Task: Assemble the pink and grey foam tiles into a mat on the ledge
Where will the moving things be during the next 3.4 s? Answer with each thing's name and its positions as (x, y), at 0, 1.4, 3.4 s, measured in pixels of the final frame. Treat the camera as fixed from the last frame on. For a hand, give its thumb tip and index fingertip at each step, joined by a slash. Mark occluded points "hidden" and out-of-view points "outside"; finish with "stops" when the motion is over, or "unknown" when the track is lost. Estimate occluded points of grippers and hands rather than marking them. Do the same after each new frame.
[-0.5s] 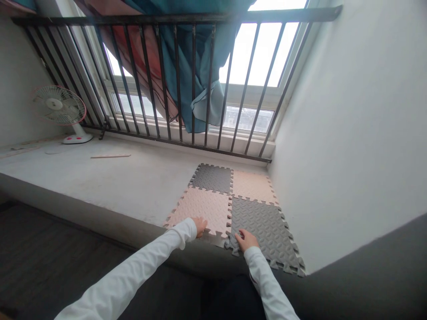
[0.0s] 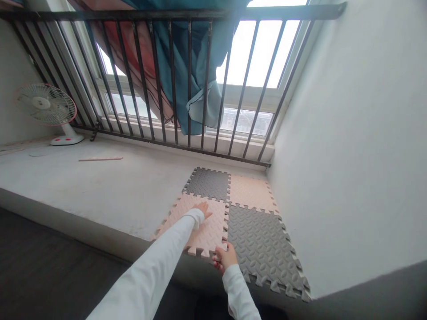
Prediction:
pink foam tile: (195, 224) (195, 225) (178, 234)
left hand: (212, 213)/(209, 207) (216, 203)/(214, 198) (180, 285)/(195, 247)
right hand: (215, 244)/(222, 242) (213, 244)/(221, 248) (196, 264)/(203, 263)

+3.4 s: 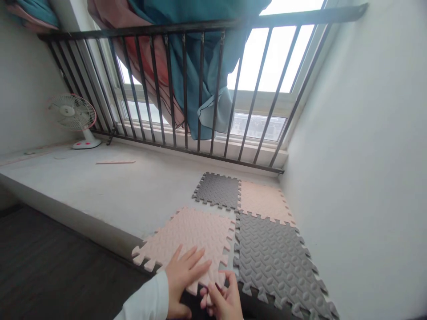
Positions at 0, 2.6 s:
pink foam tile: (190, 243) (136, 221)
left hand: (191, 298)/(207, 257) (242, 274)/(248, 273)
right hand: (210, 278)/(216, 277) (283, 278)/(291, 273)

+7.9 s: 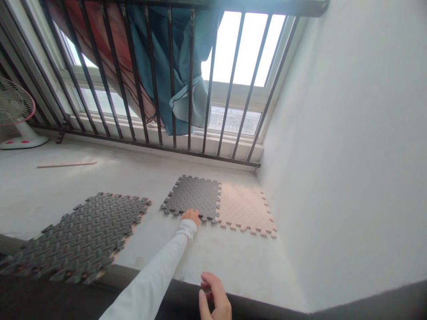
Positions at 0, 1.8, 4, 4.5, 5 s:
grey foam tile: (193, 197) hidden (80, 204) (77, 236) (70, 239)
pink foam tile: (245, 208) (247, 240) (245, 239) stops
right hand: (204, 291)/(201, 277) (211, 270)/(211, 252) (213, 270)/(211, 252) (214, 270)/(212, 251) (218, 268)/(224, 260)

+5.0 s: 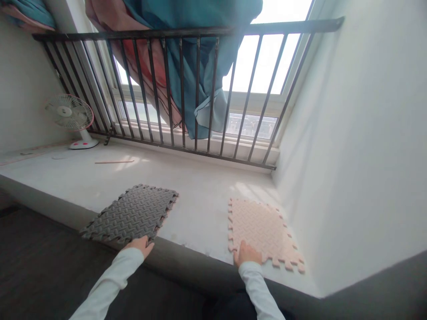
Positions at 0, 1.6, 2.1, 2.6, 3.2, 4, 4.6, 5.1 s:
pink foam tile: (262, 229) (193, 203) (134, 209) stops
left hand: (151, 244)/(146, 249) (163, 212)/(163, 213) (95, 219)/(96, 222) (118, 223)/(114, 215) (150, 232)/(151, 221) (148, 229)/(152, 222) (146, 233)/(147, 224) (143, 235)/(148, 226)
right hand: (237, 251)/(242, 246) (244, 261)/(246, 250) (239, 260)/(239, 249) (238, 259)/(237, 251) (229, 264)/(225, 260) (226, 264)/(224, 262) (225, 266)/(222, 264) (225, 267)/(222, 266)

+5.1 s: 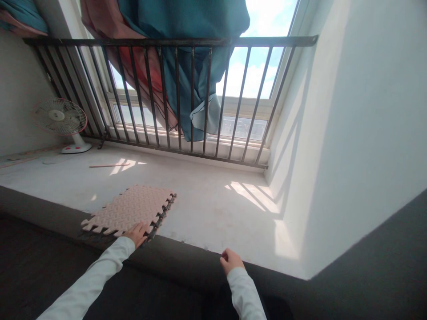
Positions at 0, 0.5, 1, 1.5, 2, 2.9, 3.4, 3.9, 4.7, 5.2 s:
pink foam tile: (133, 209) (134, 209) (134, 209) (134, 209) (130, 195) (206, 222) (217, 223) (251, 230) (258, 232) (258, 232)
left hand: (143, 235)/(147, 226) (147, 237)/(150, 227) (136, 238)/(147, 224) (135, 237)/(143, 230) (138, 199)/(137, 195) (221, 259)/(227, 251) (189, 249)/(195, 237) (225, 253)/(229, 245) (234, 256)/(238, 251) (236, 259)/(239, 252)
right hand: (223, 259)/(220, 258) (224, 259)/(221, 258) (224, 259)/(221, 259) (224, 259)/(221, 258) (223, 260)/(221, 259) (229, 257)/(232, 245) unknown

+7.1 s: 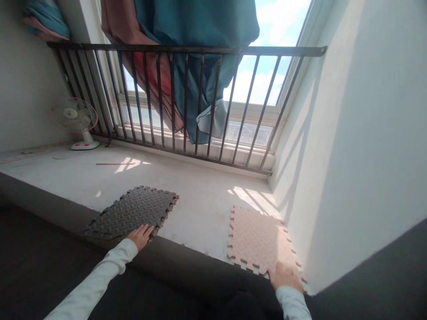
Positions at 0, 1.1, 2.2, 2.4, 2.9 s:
grey foam tile: (136, 212) (162, 193) (202, 221) (203, 220) (206, 221)
left hand: (144, 237)/(151, 228) (161, 206)/(165, 194) (223, 252)/(227, 247) (221, 244)/(228, 236) (223, 251)/(227, 247)

